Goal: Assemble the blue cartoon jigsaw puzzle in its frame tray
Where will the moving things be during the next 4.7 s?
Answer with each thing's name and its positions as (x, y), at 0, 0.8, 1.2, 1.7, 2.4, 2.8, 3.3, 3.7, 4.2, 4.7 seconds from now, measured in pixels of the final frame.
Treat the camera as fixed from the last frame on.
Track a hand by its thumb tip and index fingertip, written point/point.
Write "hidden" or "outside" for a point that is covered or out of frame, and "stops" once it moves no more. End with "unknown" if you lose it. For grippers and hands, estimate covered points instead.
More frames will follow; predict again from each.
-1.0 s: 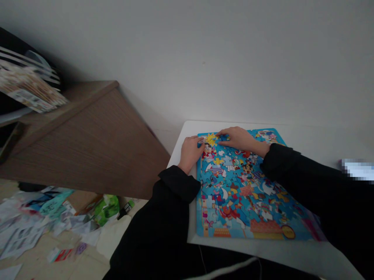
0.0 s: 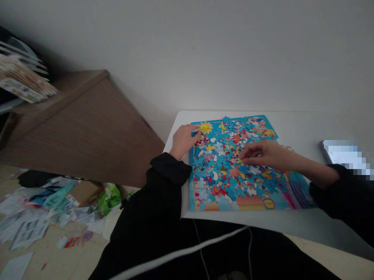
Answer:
left hand: (199, 132)/(199, 129) (214, 188)/(217, 182) (224, 185)/(229, 170) (222, 169)/(226, 158) (220, 166)/(224, 153) (221, 164)/(221, 149) (230, 183)/(239, 168) (228, 175)/(226, 175) (233, 184)/(240, 175) (231, 181)/(237, 173)
right hand: (243, 161)/(242, 161) (273, 169)/(271, 168) (270, 171)/(265, 172) (284, 143)/(281, 140) (262, 149)/(258, 147) (254, 182)/(244, 179) (260, 169)/(253, 166) (253, 161)/(253, 161) (274, 180)/(268, 172) (265, 163)/(255, 159)

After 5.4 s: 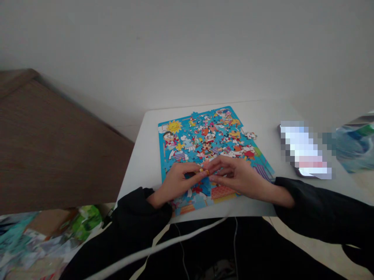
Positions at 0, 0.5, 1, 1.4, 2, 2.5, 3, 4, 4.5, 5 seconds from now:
peach-orange puzzle piece: (205, 169) (187, 154) stops
left hand: (207, 172)/(208, 176) (193, 153)/(193, 157) (191, 151)/(190, 156) (191, 152)/(190, 157) (192, 152)/(191, 157) (192, 152)/(192, 157) (191, 152)/(191, 157) (193, 153)/(192, 158) stops
right hand: (211, 178)/(208, 171) (216, 167)/(206, 160) (213, 176)/(199, 158) (230, 149)/(221, 133) (226, 141)/(215, 129) (231, 133)/(224, 131) (218, 138)/(210, 131) (228, 153)/(218, 144) (240, 143)/(230, 140) (241, 157)/(233, 150)

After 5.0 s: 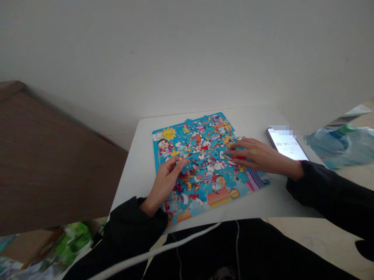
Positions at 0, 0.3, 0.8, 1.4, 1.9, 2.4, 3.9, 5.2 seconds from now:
left hand: (189, 160)/(188, 165) (188, 159)/(188, 164) (188, 160)/(186, 165) (188, 159)/(186, 165) (188, 159)/(187, 165) (193, 169)/(196, 171) (194, 172)/(195, 175) (201, 185)/(199, 187)
right hand: (235, 161)/(226, 155) (242, 166)/(234, 162) (247, 171)/(239, 163) (253, 173)/(249, 170) (238, 170)/(232, 161) (219, 171)/(209, 162) (202, 159)/(193, 152) (210, 172)/(199, 164)

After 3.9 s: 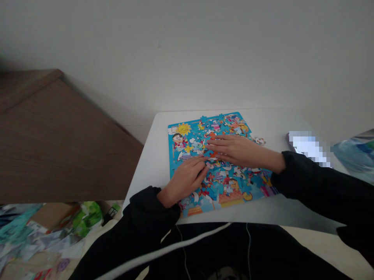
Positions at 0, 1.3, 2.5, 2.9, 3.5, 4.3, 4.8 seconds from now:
yellow and blue puzzle piece: (188, 149) (188, 149) (188, 150) (189, 145) (185, 131) stops
left hand: (209, 169)/(208, 172) (215, 183)/(212, 184) (215, 180)/(206, 184) stops
right hand: (217, 157)/(207, 149) (224, 170)/(212, 161) (189, 150)/(191, 147) (191, 146)/(190, 143) (186, 129)/(187, 127) (184, 132)/(183, 129) (184, 134)/(184, 129)

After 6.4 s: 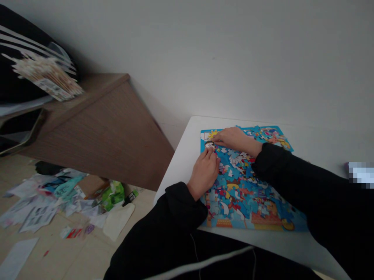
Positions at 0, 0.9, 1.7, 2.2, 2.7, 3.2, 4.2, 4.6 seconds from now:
right hand: (213, 143)/(213, 143) (218, 138)/(215, 136) (216, 140)/(214, 137) (213, 139)/(215, 137) (216, 136)/(215, 136) (214, 140)/(214, 134) (214, 139)/(213, 139) (215, 137)/(213, 136)

